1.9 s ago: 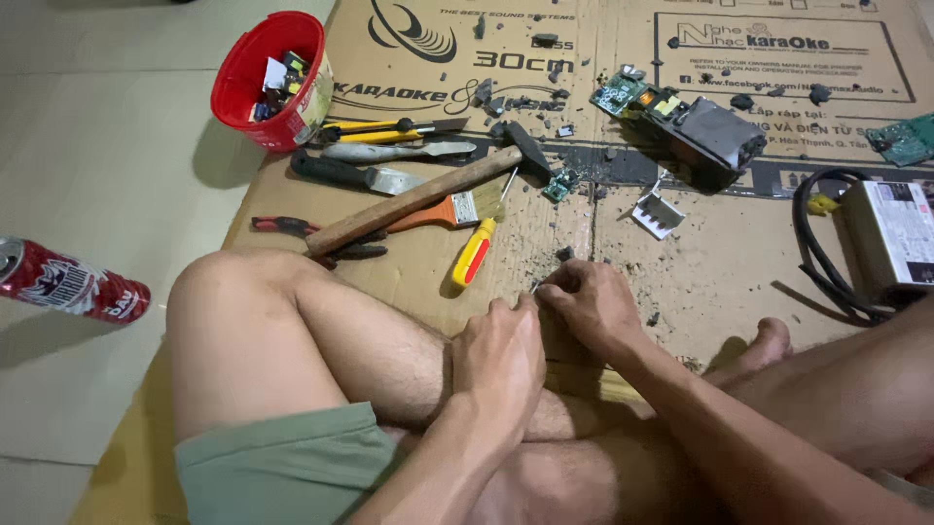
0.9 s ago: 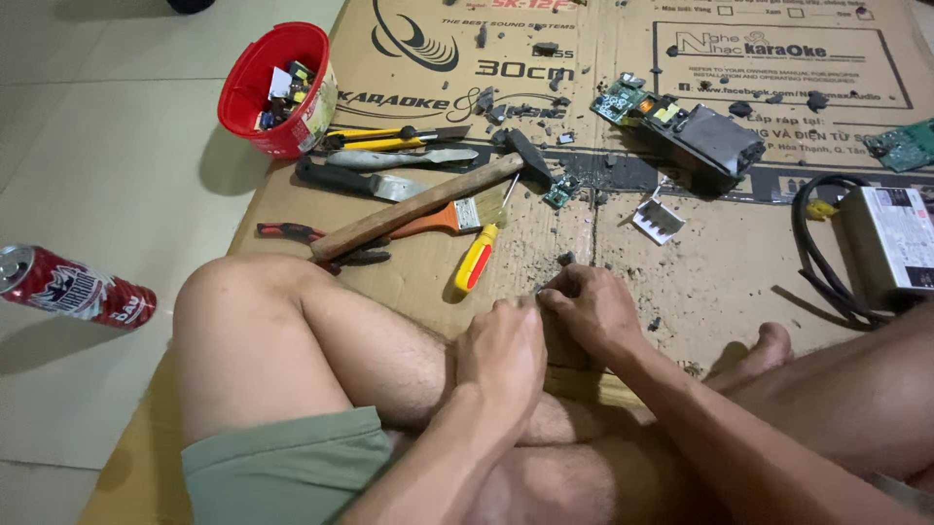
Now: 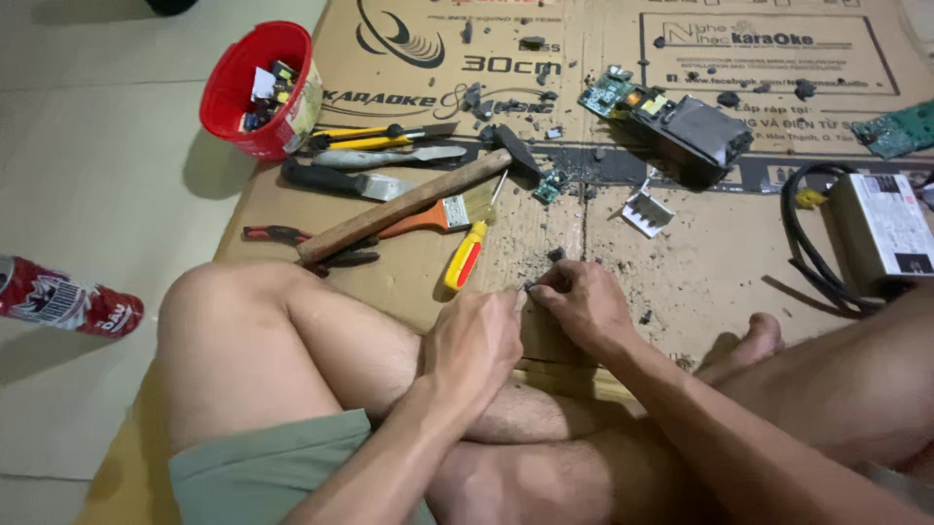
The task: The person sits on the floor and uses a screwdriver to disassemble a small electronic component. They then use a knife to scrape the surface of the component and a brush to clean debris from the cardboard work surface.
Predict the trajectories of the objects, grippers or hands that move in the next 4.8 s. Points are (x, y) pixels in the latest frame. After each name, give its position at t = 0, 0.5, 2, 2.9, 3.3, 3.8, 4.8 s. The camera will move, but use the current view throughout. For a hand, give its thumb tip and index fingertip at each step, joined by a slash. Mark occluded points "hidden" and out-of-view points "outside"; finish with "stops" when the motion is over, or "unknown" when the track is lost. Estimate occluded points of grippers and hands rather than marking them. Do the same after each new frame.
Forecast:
amber-handled flat screwdriver: (522, 290) (522, 293) (525, 294) (524, 292) (525, 290) (508, 273) (512, 286)
left hand: (506, 325)/(519, 322) (504, 327)/(517, 331) (505, 325)/(508, 311) (504, 323)/(519, 313) (502, 323)/(517, 309) (492, 308)/(495, 275) (272, 89)/(302, 89)
right hand: (538, 286)/(537, 283) (536, 290)/(537, 287) (535, 290)/(536, 287) (538, 289)/(539, 286) (535, 288)/(537, 285) (529, 294)/(535, 282) (643, 212)/(665, 193)

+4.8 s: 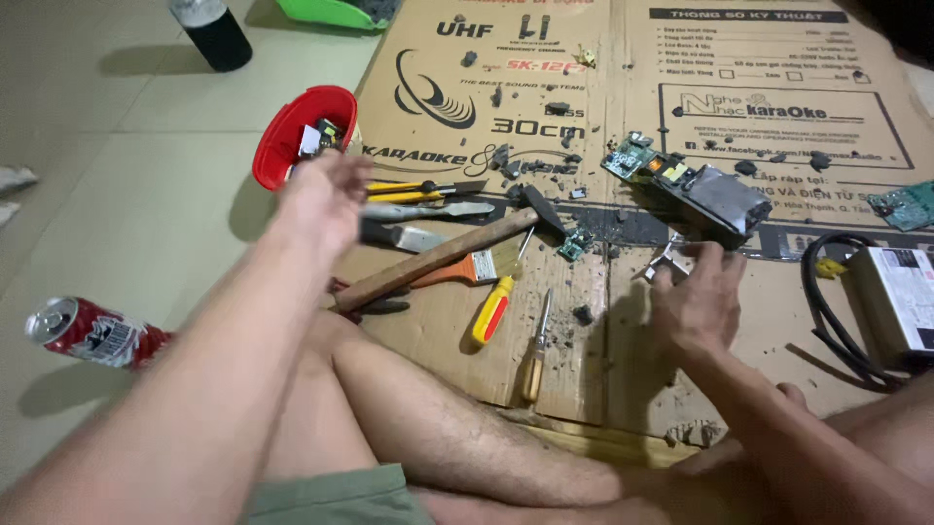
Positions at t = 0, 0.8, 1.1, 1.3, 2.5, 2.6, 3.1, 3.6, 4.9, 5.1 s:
amber-handled flat screwdriver: (539, 347) (539, 347) (539, 347) (554, 308) hidden hidden hidden hidden (556, 324) (546, 330)
slotted metal heat sink bracket: (667, 265) (624, 280) (619, 283) (618, 295) (596, 309) stops
left hand: (327, 155)/(355, 157) (511, 356)/(503, 346) (521, 346)/(514, 332) (561, 375)/(556, 367) (588, 354)/(602, 356) (590, 346)/(598, 347) (586, 343)/(590, 349) (605, 319)/(588, 335) (554, 345)/(559, 329) (545, 341)/(546, 318)
right hand: (666, 274)/(687, 257) (623, 273)/(614, 268) (634, 296)/(607, 283) (631, 302)/(607, 288) (597, 324)/(588, 309) (597, 323)/(586, 310) (604, 309)/(594, 309) (593, 315)/(581, 312) (581, 317)/(591, 290) (579, 331)/(585, 298)

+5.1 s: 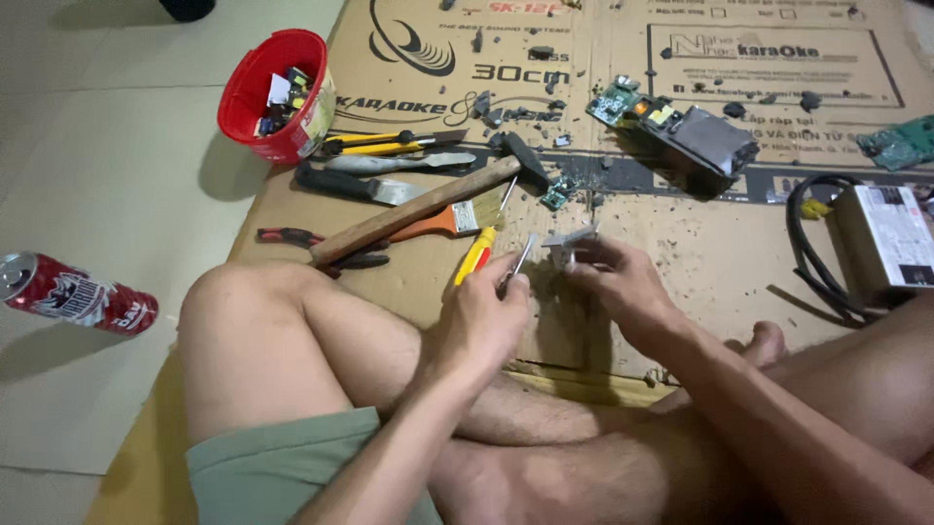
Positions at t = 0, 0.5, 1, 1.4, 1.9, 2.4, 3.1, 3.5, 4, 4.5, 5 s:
amber-handled flat screwdriver: (515, 268) (523, 275) (531, 279) (532, 274) (536, 276) (522, 285) (531, 299) stops
slotted metal heat sink bracket: (571, 245) (545, 274) (550, 273) (551, 270) (556, 271) (567, 262) (552, 280) stops
left hand: (515, 281)/(519, 261) (527, 300)/(525, 275) (529, 308)/(529, 280) (530, 313)/(538, 289) (531, 309)/(535, 283) (521, 310)/(531, 294) (521, 320)/(536, 307) (525, 322)/(536, 306) (532, 313)/(538, 301) (537, 316)/(547, 306) (539, 314)/(545, 311)
right hand: (553, 274)/(560, 242) (547, 277)/(550, 283) (528, 276)/(539, 286) (522, 282)/(541, 292) (532, 283)/(545, 292) (572, 273)/(569, 265) (554, 284)/(559, 274) stops

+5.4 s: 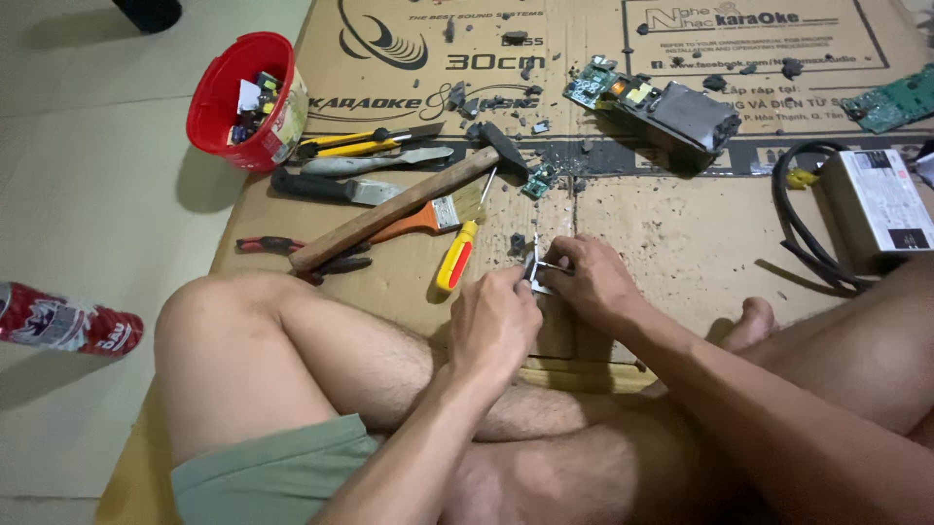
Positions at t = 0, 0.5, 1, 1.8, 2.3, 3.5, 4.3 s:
amber-handled flat screwdriver: (528, 270) (532, 264) (525, 286) (525, 285) (514, 288) (482, 275) (482, 275)
slotted metal heat sink bracket: (540, 267) (541, 267) (544, 263) (563, 228) (560, 245) (236, 62) (260, 67)
left hand: (523, 291)/(531, 284) (523, 276)/(528, 266) (534, 301)/(530, 290) (540, 304)/(535, 291) (541, 306)/(536, 289) (213, 65)/(258, 82) (482, 289)/(459, 266)
right hand: (543, 276)/(549, 267) (541, 275)/(546, 264) (553, 280)/(533, 234) (556, 235)/(563, 225) (579, 235)/(562, 229) (554, 241)/(545, 248) (576, 230)/(574, 235)

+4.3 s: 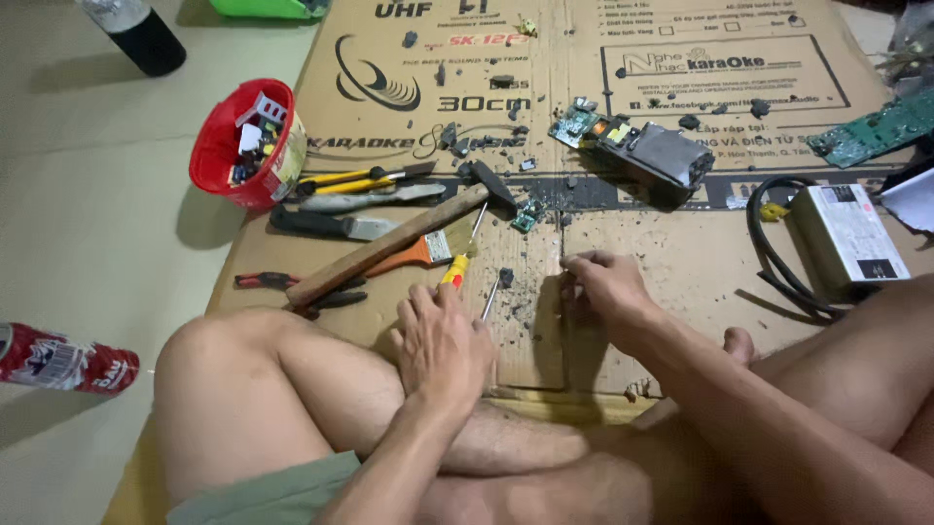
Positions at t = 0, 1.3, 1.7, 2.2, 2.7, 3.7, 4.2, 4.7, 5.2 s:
amber-handled flat screwdriver: (487, 306) (476, 300) (482, 324) (477, 332) (494, 328) (506, 326) hidden hidden hidden
small green circuit board piece: (527, 216) (550, 259) (540, 275) (527, 294) (522, 296) (526, 297) (522, 313) stops
left hand: (474, 323)/(453, 301) (486, 327)/(482, 321) (493, 344)/(491, 341) (486, 345)/(488, 339) (492, 360)/(502, 322) (505, 361)/(515, 338) (502, 359)/(507, 343) (511, 341)/(523, 338) (508, 355)/(509, 332)
right hand: (564, 264)/(563, 268) (563, 262)/(554, 247) (574, 271)/(573, 258) (526, 297)/(537, 271) (525, 311)/(525, 278) (523, 309)/(533, 278) (538, 303)/(551, 291) (535, 319)/(544, 306) (533, 321)/(544, 306)

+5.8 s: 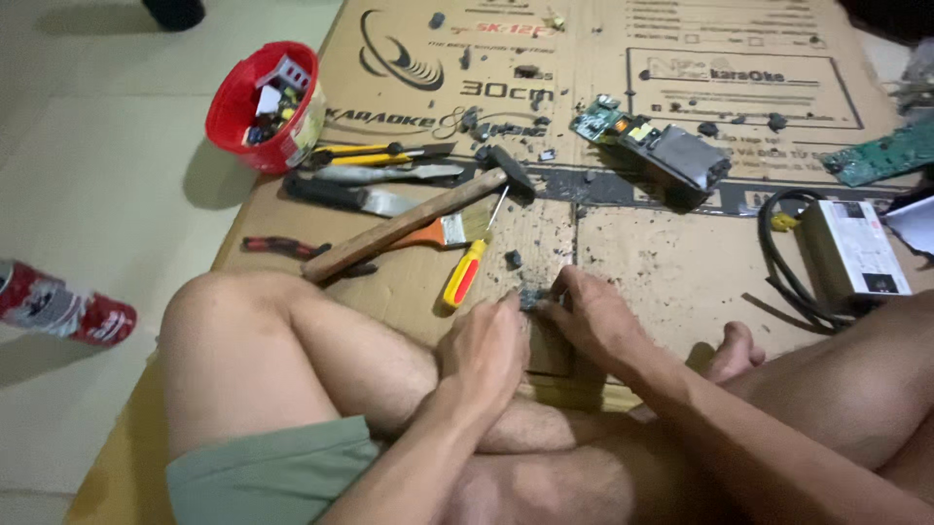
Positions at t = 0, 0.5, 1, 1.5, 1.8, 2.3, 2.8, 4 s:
amber-handled flat screwdriver: hidden hidden hidden (520, 301) (526, 312) (531, 316) (523, 309) (544, 304)
left hand: (510, 325)/(515, 300) (519, 336)/(532, 326) (511, 345)/(530, 314) (523, 319)/(531, 305) (525, 334)/(529, 329) (530, 337)/(530, 331) (526, 326)/(517, 309) (531, 336)/(538, 316)
right hand: (541, 307)/(556, 295) (542, 318)/(558, 297) (544, 317)/(560, 297) (536, 313)/(558, 296) (544, 299)/(552, 294) (563, 282)/(563, 284) (549, 307)/(540, 278) (569, 284)/(573, 301)

